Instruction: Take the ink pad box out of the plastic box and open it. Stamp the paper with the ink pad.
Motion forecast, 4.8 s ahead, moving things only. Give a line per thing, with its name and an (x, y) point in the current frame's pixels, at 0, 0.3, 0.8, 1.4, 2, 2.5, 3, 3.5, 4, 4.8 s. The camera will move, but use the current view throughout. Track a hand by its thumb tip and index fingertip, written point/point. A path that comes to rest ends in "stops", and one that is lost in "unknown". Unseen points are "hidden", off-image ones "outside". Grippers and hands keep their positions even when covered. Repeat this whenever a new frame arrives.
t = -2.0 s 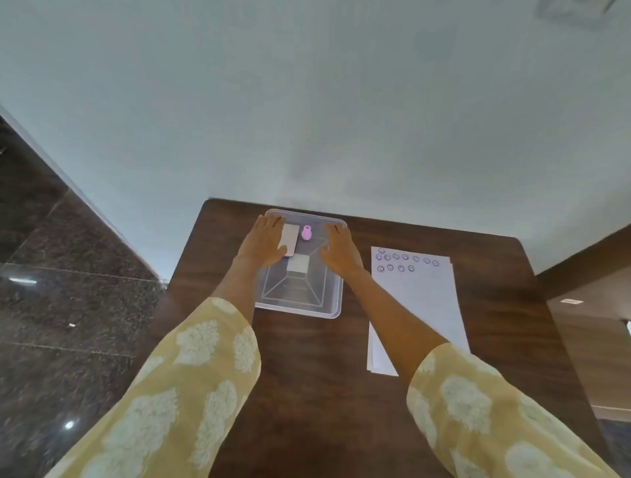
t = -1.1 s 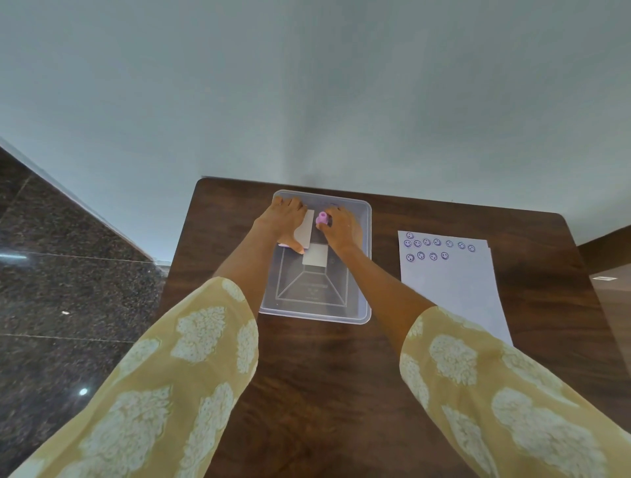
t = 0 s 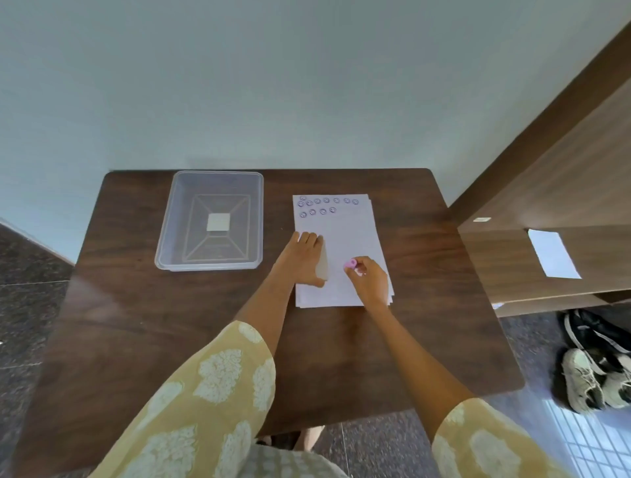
cream ink pad lid: (321, 264) (328, 298) (327, 306) (288, 304) (262, 312) (250, 307) stops
purple ink pad base: hidden hidden hidden (315, 302) (312, 301) (283, 303) stops
small pink stamp: (351, 264) (351, 287) (347, 295) (347, 295) (347, 295) (347, 295) (347, 295) (347, 289) (339, 282) (337, 276)
round pink stamp cap: hidden hidden hidden hidden hidden hidden hidden hidden (332, 287) (307, 284)
left hand: (325, 281)/(318, 237) (332, 314)/(324, 270) (332, 320)/(330, 271) (300, 323)/(287, 267) (261, 334)/(247, 284) (250, 329)/(236, 279) (282, 295)/(277, 272) (341, 295)/(333, 282) (332, 288)/(322, 288) (311, 289)/(310, 255)
right hand: (350, 263)/(351, 264) (349, 286)/(349, 286) (355, 295)/(360, 291) (329, 314)/(338, 301) (299, 321)/(332, 291) (270, 324)/(305, 292) (345, 307)/(358, 301) (344, 289)/(347, 286) (336, 284)/(340, 276) (335, 273)/(340, 269)

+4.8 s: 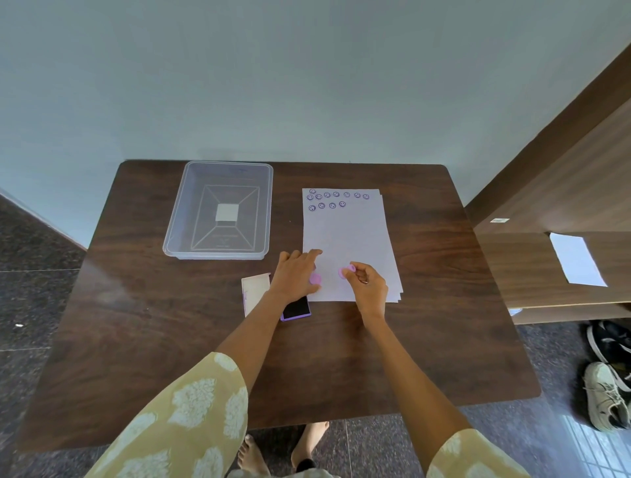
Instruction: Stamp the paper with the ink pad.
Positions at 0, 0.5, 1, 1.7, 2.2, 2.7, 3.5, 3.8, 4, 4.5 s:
small pink stamp: (346, 271) (332, 267) (324, 272) (313, 281) (292, 292) (292, 290) (364, 206) (359, 203) (357, 199) (353, 198)
round pink stamp cap: (315, 279) (298, 255) stops
left hand: (319, 284)/(319, 249) (297, 252)/(295, 230) (293, 278)/(287, 250) (291, 322)/(277, 264) (290, 320)/(277, 264) (290, 319)/(279, 265) (349, 236)/(346, 214) (346, 247)/(342, 223) stops
right hand: (344, 268)/(349, 265) (329, 265)/(333, 263) (327, 272)/(324, 268) (309, 280)/(312, 275) (291, 288)/(294, 280) (291, 286)/(295, 283) (365, 204)/(366, 205) (360, 203)/(359, 200) stops

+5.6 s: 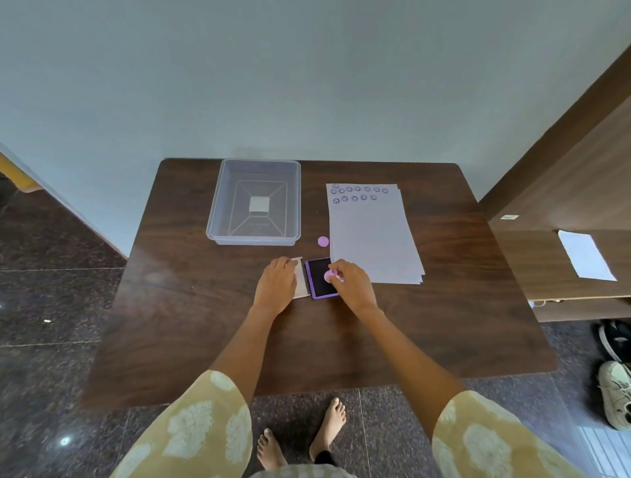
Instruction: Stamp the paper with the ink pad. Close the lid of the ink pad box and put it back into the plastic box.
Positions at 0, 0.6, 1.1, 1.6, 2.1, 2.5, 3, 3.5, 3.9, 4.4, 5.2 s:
small pink stamp: (330, 276) (328, 275) (398, 217) (394, 190) (386, 191) (410, 180) (410, 198) (390, 207) (372, 217) (365, 222) (350, 222)
round pink stamp cap: (323, 241) (323, 241) (323, 241) (323, 241) (323, 241) (323, 241) (323, 241) (323, 241) (324, 243) (328, 239) (333, 232)
left hand: (293, 272)/(294, 257) (295, 275)/(287, 254) (356, 233)/(351, 216) (372, 230)/(366, 212) (372, 229)/(366, 212) (368, 226)/(363, 206) (332, 232)/(327, 217) (329, 235)/(320, 221) (334, 243)/(316, 227) (330, 248)/(313, 231) (337, 234)/(330, 224)
right hand: (329, 273)/(332, 268) (326, 272)/(329, 266) (396, 214)/(401, 212) (391, 192)/(392, 191) (385, 194)/(387, 191) (410, 182)/(411, 184) (413, 201)/(401, 196) (393, 210)/(385, 206) (375, 219)/(371, 215) (368, 224)/(364, 222) (351, 219)/(351, 217)

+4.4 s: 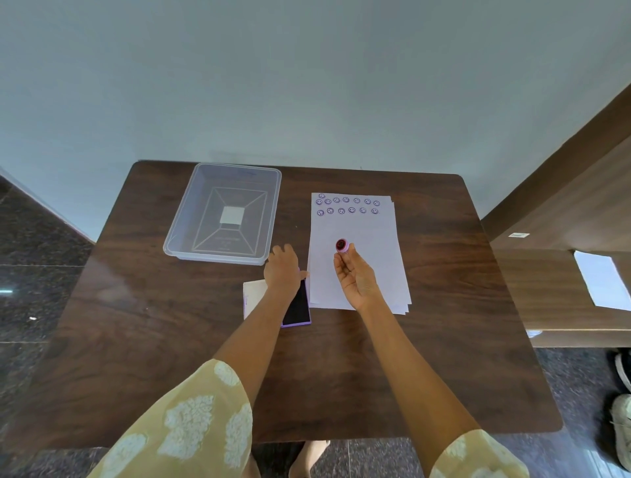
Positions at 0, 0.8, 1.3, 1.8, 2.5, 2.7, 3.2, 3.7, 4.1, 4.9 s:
cream ink pad lid: (254, 297) (254, 297) (254, 297) (254, 297) (254, 297) (254, 297) (261, 308) (265, 308) (282, 272) (299, 303)
small pink stamp: (342, 245) (325, 244) (312, 252) (306, 250) (304, 251) (308, 254) (333, 303) (331, 313) stops
round pink stamp cap: (304, 259) (309, 253) (305, 254) (300, 252) (299, 254) (302, 256) (330, 307) hidden hidden hidden
left hand: (306, 270)/(288, 250) (313, 255)/(307, 243) (312, 257)/(301, 233) (305, 253)/(295, 231) (304, 253)/(296, 234) (307, 256)/(300, 238) (283, 325)/(272, 271) (280, 323)/(269, 266) (291, 279)/(276, 242) (282, 336)/(273, 272)
right hand: (346, 247)/(343, 244) (328, 240)/(328, 237) (310, 248)/(315, 245) (306, 248)/(310, 245) (300, 251)/(307, 248) (303, 253)/(311, 250) (330, 300)/(335, 294) (319, 304)/(329, 287) (272, 294)/(292, 254) (300, 330)/(299, 272)

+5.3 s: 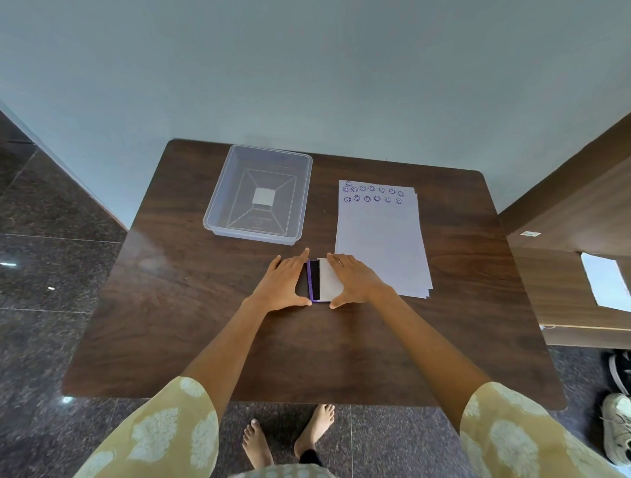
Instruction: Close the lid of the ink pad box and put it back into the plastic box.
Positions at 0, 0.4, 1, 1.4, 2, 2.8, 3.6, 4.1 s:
cream ink pad lid: (329, 280) (322, 280) (320, 282) (319, 281) (329, 281) (331, 270) (258, 192) (254, 182)
small pink stamp: (361, 291) (361, 291) (361, 291) (361, 291) (361, 291) (362, 280) (291, 178) (271, 164)
left hand: (314, 302)/(306, 247) (313, 302)/(305, 247) (313, 302)/(310, 247) (313, 303)/(309, 245) (330, 305)/(326, 244) (327, 289)/(336, 235) (252, 207)/(255, 161) (249, 196)/(257, 160)
right hand: (328, 304)/(328, 252) (325, 302)/(321, 251) (324, 304)/(317, 254) (323, 305)/(318, 253) (354, 301)/(357, 275) (356, 278)/(357, 275) (287, 176)/(287, 177) (270, 166)/(273, 170)

